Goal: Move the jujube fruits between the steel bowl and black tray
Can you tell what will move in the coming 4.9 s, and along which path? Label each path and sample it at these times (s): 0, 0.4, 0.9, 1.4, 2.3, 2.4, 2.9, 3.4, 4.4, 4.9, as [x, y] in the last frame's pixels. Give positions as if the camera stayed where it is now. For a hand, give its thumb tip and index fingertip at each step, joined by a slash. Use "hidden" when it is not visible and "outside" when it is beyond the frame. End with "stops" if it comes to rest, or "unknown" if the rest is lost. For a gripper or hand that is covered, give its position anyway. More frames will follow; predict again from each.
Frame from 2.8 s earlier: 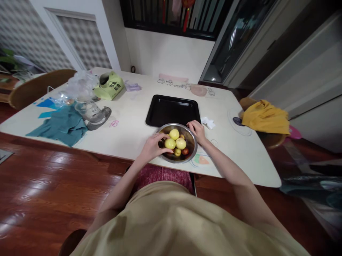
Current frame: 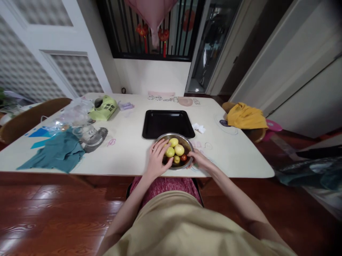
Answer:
steel bowl: [174, 151] [175, 126] [169, 119] [168, 118] [183, 118] [185, 119] [192, 117] [176, 147] [173, 153] [173, 153]
large pale yellow fruit: [170, 152] [169, 129] hidden hidden hidden hidden [157, 131] stops
large pale yellow fruit: [179, 149] [177, 126] [166, 122] [161, 122] [161, 126] [159, 125] [154, 126] stops
large pale yellow fruit: [173, 142] [172, 120] [162, 117] hidden hidden hidden [152, 121] stops
red-brown jujube: hidden hidden hidden hidden hidden hidden [183, 129] [182, 130] [180, 131] [171, 149]
left hand: [172, 158]/[172, 144] [176, 135]/[175, 120] [169, 128]/[163, 116] [168, 128]/[160, 118] [167, 131]/[161, 119] [168, 131]/[161, 118] [158, 140]/[152, 127] [153, 144]/[155, 133] [156, 153]/[165, 150] [156, 152]/[166, 150]
right hand: [186, 156]/[183, 154] [186, 130]/[184, 131] [174, 115]/[174, 119] [175, 110]/[175, 114] [189, 109]/[189, 107] [191, 109]/[191, 107] [198, 111]/[197, 108] [188, 139]/[182, 137] [177, 133]/[175, 131] [170, 151]/[167, 151]

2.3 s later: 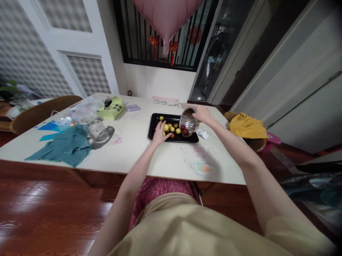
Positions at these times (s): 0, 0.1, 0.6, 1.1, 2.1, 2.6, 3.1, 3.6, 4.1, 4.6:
steel bowl: [188, 122] [190, 123] [198, 122] [181, 149] [177, 155] stops
red-brown jujube: hidden hidden [187, 133] [186, 134] [184, 135] [175, 151] stops
left hand: [172, 133]/[166, 122] [172, 133]/[166, 121] [164, 141]/[158, 129] [160, 145]/[161, 134] [162, 153]/[170, 151] [162, 153]/[170, 152] [163, 152]/[170, 152] [162, 134]/[164, 130] [167, 134]/[171, 129] [171, 136]/[173, 131]
right hand: [194, 114]/[194, 112] [196, 114]/[196, 112] [203, 117]/[202, 114] [192, 142]/[186, 141] [181, 137]/[179, 134] [174, 153]/[171, 153] [177, 152]/[177, 154] [185, 151]/[183, 155] [187, 149]/[186, 156] [187, 149]/[186, 157]

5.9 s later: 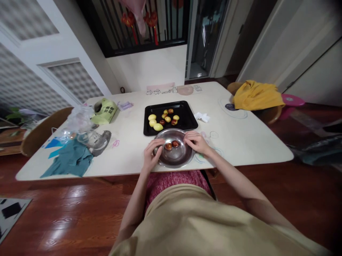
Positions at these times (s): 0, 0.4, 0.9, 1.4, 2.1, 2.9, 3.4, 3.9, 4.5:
yellow and brown jujube: [174, 122] [174, 122] [178, 121] [180, 152] stops
yellow-green jujube: [176, 117] [176, 117] [176, 117] [176, 117] [176, 117] [178, 120] [171, 155] [173, 154] [171, 157]
left hand: [162, 147]/[166, 144] [159, 149]/[167, 146] [159, 149]/[168, 147] [159, 149]/[168, 147] [159, 149]/[168, 148] [159, 149]/[168, 148] [155, 150]/[165, 148] [155, 150]/[165, 148] [157, 133]/[161, 131]
right hand: [184, 140]/[185, 146] [178, 123]/[173, 122] [178, 125]/[173, 120] [182, 154]/[176, 152] [179, 152]/[175, 148] [177, 123]/[174, 121] [171, 160]/[167, 159] [175, 153]/[171, 155] [187, 148]/[183, 149]

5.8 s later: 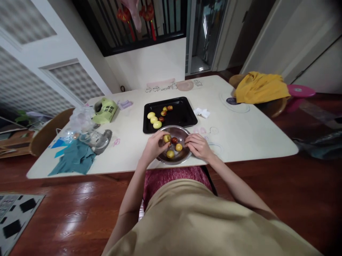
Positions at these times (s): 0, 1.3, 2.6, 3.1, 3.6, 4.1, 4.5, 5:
speckled yellow jujube: [167, 138] [170, 146] stops
dark red jujube: [161, 119] [161, 119] [165, 145] [163, 151] stops
mottled brown jujube: [164, 113] [164, 113] [164, 113] [164, 113] [164, 113] [164, 110] [164, 113] [178, 145]
left hand: [168, 142]/[170, 136] [161, 145]/[165, 143] [148, 147]/[159, 142] [150, 147]/[160, 143] [148, 142]/[156, 139] [163, 114]/[167, 112] [163, 116]/[166, 113] [177, 149]/[180, 143]
right hand: [187, 144]/[184, 148] [191, 140]/[185, 144] [166, 149]/[161, 144] [165, 151]/[162, 149] [184, 147]/[179, 146] [187, 146]/[181, 145] stops

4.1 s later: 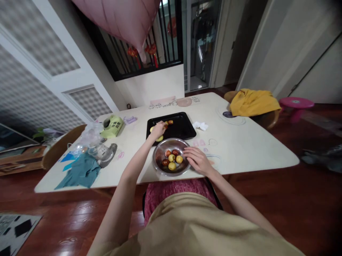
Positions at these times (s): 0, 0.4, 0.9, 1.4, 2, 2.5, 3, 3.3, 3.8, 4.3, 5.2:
mottled brown jujube: [166, 124] [165, 127] [178, 157] [179, 162] stops
brown and gold jujube: [170, 122] [170, 122] [170, 122] [170, 122] [170, 122] [170, 122] [174, 125] [175, 136] [180, 149] stops
left hand: [165, 128]/[168, 126] [165, 130]/[168, 127] [177, 161]/[180, 155] [178, 166]/[182, 161] [161, 159]/[166, 157] [162, 160]/[169, 158] [162, 160]/[169, 159] [161, 160]/[169, 159] [160, 160]/[169, 159] [158, 158]/[166, 158] [167, 127]/[171, 123]
right hand: [187, 158]/[182, 157] [187, 158]/[183, 160] [187, 158]/[183, 160] [187, 158]/[184, 160] [191, 153]/[185, 156] [174, 125]/[170, 122] [174, 128]/[171, 125] [175, 140]/[172, 135] [182, 152]/[176, 151] [182, 153]/[178, 152] [195, 154]/[186, 155]

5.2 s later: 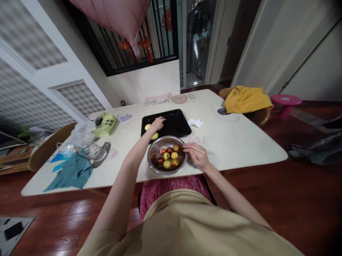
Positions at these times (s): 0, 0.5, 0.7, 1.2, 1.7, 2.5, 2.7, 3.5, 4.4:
large pale yellow fruit: [155, 136] [155, 136] [155, 136] [155, 136] [155, 136] [155, 136] [155, 136] [155, 136] [166, 142]
small yellow jujube: [162, 121] [162, 120] [161, 129] [160, 153] [158, 156] stops
left hand: [162, 124]/[167, 121] [162, 124]/[164, 120] [164, 133]/[165, 128] [162, 156]/[162, 151] [158, 156]/[160, 155] [152, 157]/[161, 153] [152, 157]/[160, 153] [153, 158]/[161, 153] [152, 159]/[161, 156]
right hand: [190, 151]/[182, 152] [191, 151]/[182, 153] [190, 151]/[182, 153] [190, 151]/[183, 153] [191, 151]/[183, 153] [185, 156]/[177, 150] [184, 157]/[176, 150] [160, 134]/[158, 133] [165, 147]/[164, 138]

